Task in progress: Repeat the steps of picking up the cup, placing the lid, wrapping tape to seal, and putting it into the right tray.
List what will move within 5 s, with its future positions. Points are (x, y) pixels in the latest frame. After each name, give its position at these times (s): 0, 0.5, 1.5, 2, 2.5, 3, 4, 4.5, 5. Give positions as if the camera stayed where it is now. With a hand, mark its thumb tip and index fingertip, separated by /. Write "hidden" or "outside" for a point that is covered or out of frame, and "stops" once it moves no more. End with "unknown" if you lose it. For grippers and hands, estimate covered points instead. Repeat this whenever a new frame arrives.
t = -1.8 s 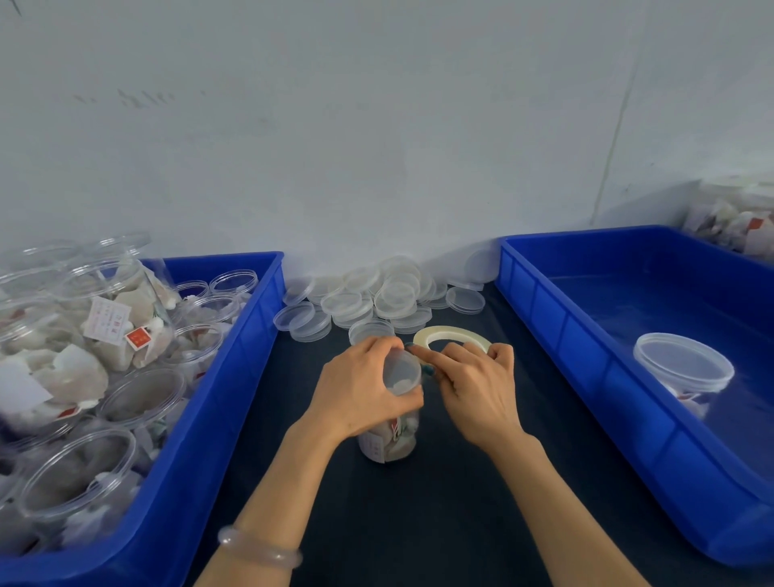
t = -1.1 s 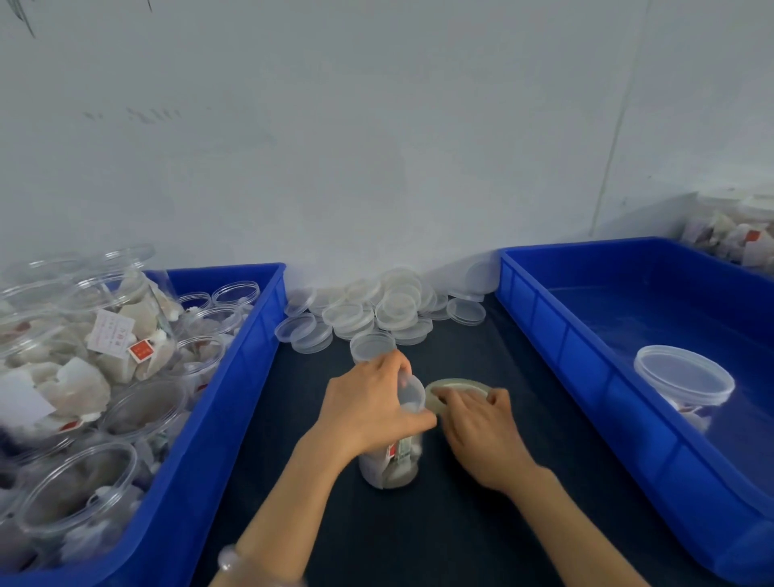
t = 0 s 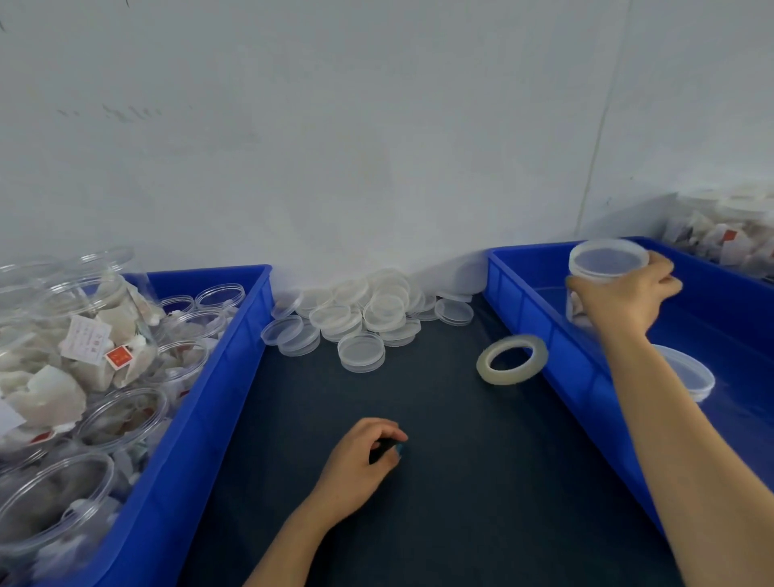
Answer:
clear plastic jar of tea bags: (603, 286) (605, 335) (610, 340) stops
clear plastic jar of tea bags: (127, 436) (127, 436) (124, 433) (152, 391) (363, 397) (376, 400) (374, 401) (374, 401) (369, 398)
roll of clear tape: (512, 359) (512, 359) (512, 359) (512, 359) (512, 359) (500, 370) (469, 394) stops
translucent plastic lid: (360, 347) (360, 347) (360, 347) (360, 347) (360, 347) (360, 347) (360, 346) (318, 334) (360, 344)
translucent plastic lid: (362, 358) (362, 358) (362, 358) (362, 358) (362, 358) (362, 358) (362, 358) (340, 356) hidden
left hand: (397, 447)/(409, 441) (393, 451)/(407, 445) (143, 431)/(157, 402) (139, 428)/(142, 393) (379, 407)/(377, 396) (384, 407)/(383, 396) (350, 373)/(354, 339) (320, 341)/(310, 341) (354, 335)/(369, 320)
right hand: (566, 285)/(641, 267) (577, 327)/(639, 319) (148, 456)/(135, 403) (153, 433)/(160, 353) (356, 408)/(373, 368) (476, 390)/(483, 366) (444, 411)/(451, 406) (421, 421)/(435, 388) (350, 432)/(381, 360)

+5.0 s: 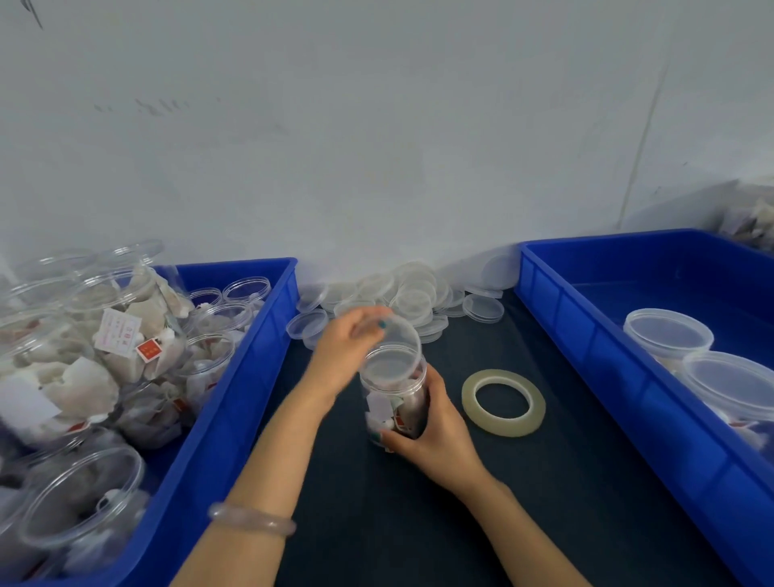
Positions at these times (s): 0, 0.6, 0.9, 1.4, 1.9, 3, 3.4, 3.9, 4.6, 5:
clear plastic jar of tea bags: (395, 398) (405, 400) (425, 397) (428, 445) (408, 438) (406, 417) stops
roll of clear tape: (503, 402) (503, 402) (503, 402) (503, 402) (506, 402) (486, 393) (484, 394) (484, 405) (481, 415) (472, 427)
translucent plastic lid: (387, 343) (402, 361) (404, 356) (406, 382) (402, 389) (405, 377) stops
left hand: (381, 332)/(397, 317) (437, 358)/(408, 334) (441, 349)/(417, 341) (424, 380)/(439, 369) (431, 401)/(437, 371) (472, 415)/(472, 370) (483, 386)/(463, 342) (486, 413)/(465, 345) (455, 377)/(461, 344) (458, 373)/(464, 380)
right hand: (376, 433)/(410, 360) (380, 430)/(410, 370) (395, 425)/(426, 363) (435, 415)/(390, 423) (475, 400)/(471, 380) (492, 424)/(468, 395) (502, 413)/(481, 422) (492, 427)/(485, 441) (491, 451)/(469, 448) (498, 414)/(468, 448)

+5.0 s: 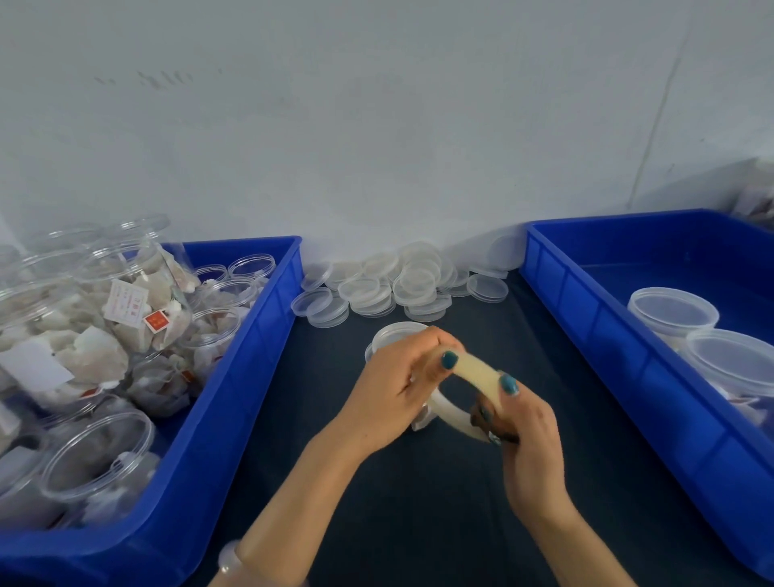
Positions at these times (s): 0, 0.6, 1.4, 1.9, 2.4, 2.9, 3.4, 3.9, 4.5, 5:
roll of clear tape: (469, 395) (437, 388) (412, 366) (446, 339) (448, 364) (439, 421) (411, 454) (446, 434) (491, 388) (504, 343)
left hand: (457, 342)/(463, 352) (427, 327)/(452, 328) (354, 304)/(377, 302) (434, 333)/(427, 321) (368, 299)/(372, 306) (431, 329)/(427, 331) (412, 361)/(409, 359) (398, 408)/(394, 397) (404, 411)/(405, 402) (383, 385)/(369, 370)
right hand: (496, 383)/(465, 416) (459, 349)/(419, 393) (459, 355)/(403, 390) (434, 377)/(417, 387) (425, 400)/(422, 390) (407, 462)/(439, 466) (407, 438)/(410, 421) (446, 432)/(442, 451) (463, 418)/(477, 417) (450, 363)/(488, 375)

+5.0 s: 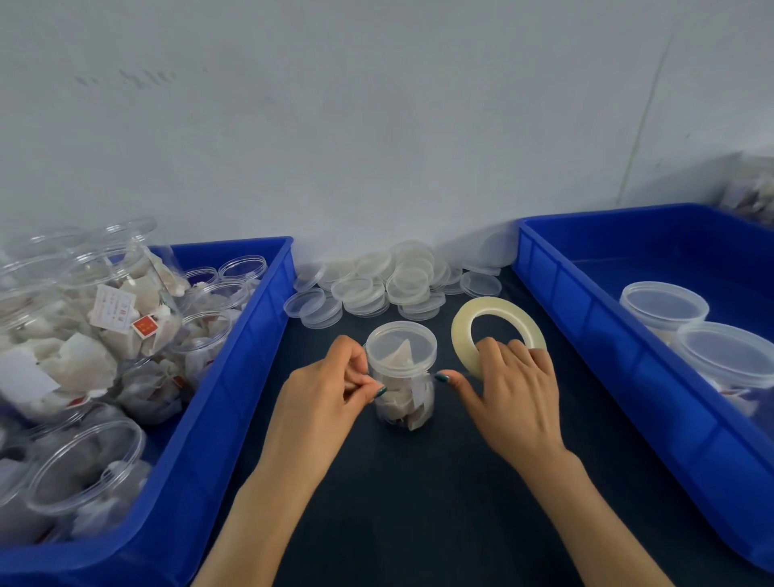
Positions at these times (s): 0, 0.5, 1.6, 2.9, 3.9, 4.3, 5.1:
clear plastic jar of tea bags: (403, 376) (403, 376) (412, 363) (408, 413) (385, 389) (387, 397) (404, 391)
roll of clear tape: (498, 341) (483, 334) (478, 337) (475, 366) (458, 360) (459, 346) (455, 354)
left hand: (379, 386)/(364, 371) (378, 369)/(365, 351) (424, 370)/(393, 322) (408, 372)/(425, 339) (419, 381)/(382, 324) (409, 381)/(385, 334) (449, 404)/(404, 317)
right hand: (445, 362)/(484, 373) (441, 353)/(472, 357) (445, 349)/(467, 358) (437, 373)/(434, 351) (431, 356)/(413, 338) (438, 346)/(434, 319) (418, 384)/(411, 326)

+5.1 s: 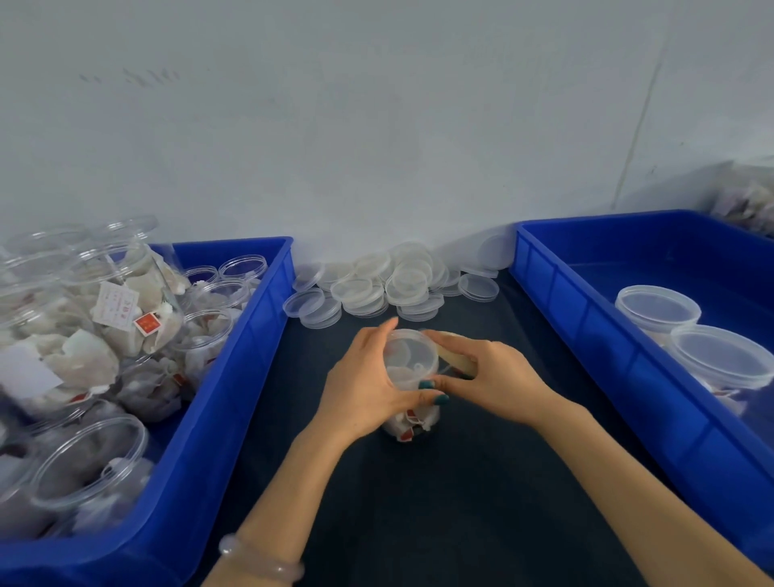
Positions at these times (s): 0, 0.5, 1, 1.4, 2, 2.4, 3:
clear plastic jar of tea bags: (409, 389) (416, 397) (417, 400) (413, 398) (403, 408) (397, 398) (400, 394)
roll of clear tape: (456, 353) (465, 353) (477, 354) (479, 353) (508, 313) (461, 366) (465, 394)
translucent plastic lid: (405, 355) (419, 364) (418, 364) (414, 363) (406, 371) (400, 360) (398, 365)
left hand: (450, 403)/(405, 318) (431, 403)/(431, 340) (459, 388)/(435, 340) (445, 387)/(440, 335) (439, 389)/(430, 341) (439, 383)/(427, 359) (404, 331)/(408, 317)
right hand: (420, 383)/(412, 327) (454, 364)/(429, 340) (458, 376)/(430, 342) (470, 376)/(442, 352) (481, 315)/(458, 296) (442, 381)/(430, 359) (381, 424)/(404, 343)

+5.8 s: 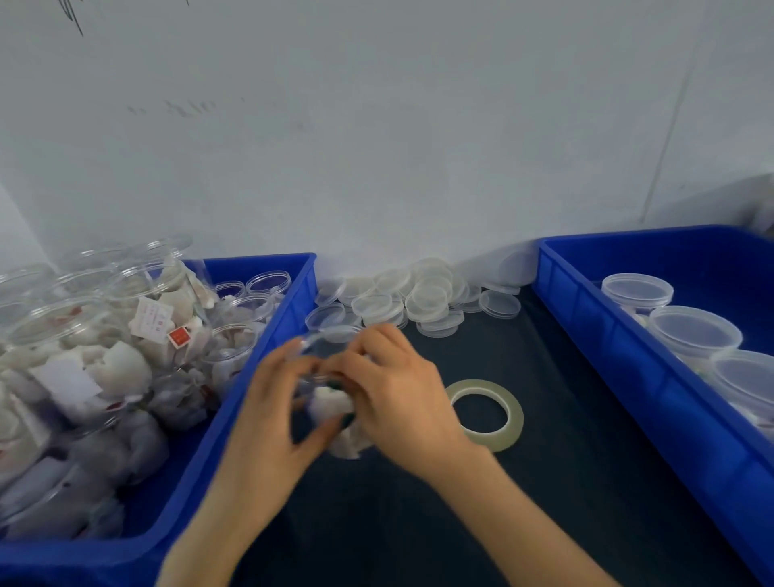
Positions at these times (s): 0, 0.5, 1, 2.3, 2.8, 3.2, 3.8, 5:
clear plastic jar of tea bags: (335, 396) (406, 416) (411, 409) (419, 415) (433, 434) (405, 411) (407, 396) (407, 396)
roll of clear tape: (481, 415) (481, 415) (481, 415) (481, 415) (481, 415) (479, 415) (489, 388) (489, 380)
translucent plastic lid: hidden (404, 366) (362, 367) (418, 371) (410, 370) stops
right hand: (337, 389)/(329, 367) (389, 452)/(414, 366) (392, 444)/(431, 358) (393, 444)/(420, 384) (437, 420)/(400, 410) (472, 459)/(463, 419) (488, 416)/(486, 411) (468, 390)/(492, 406)

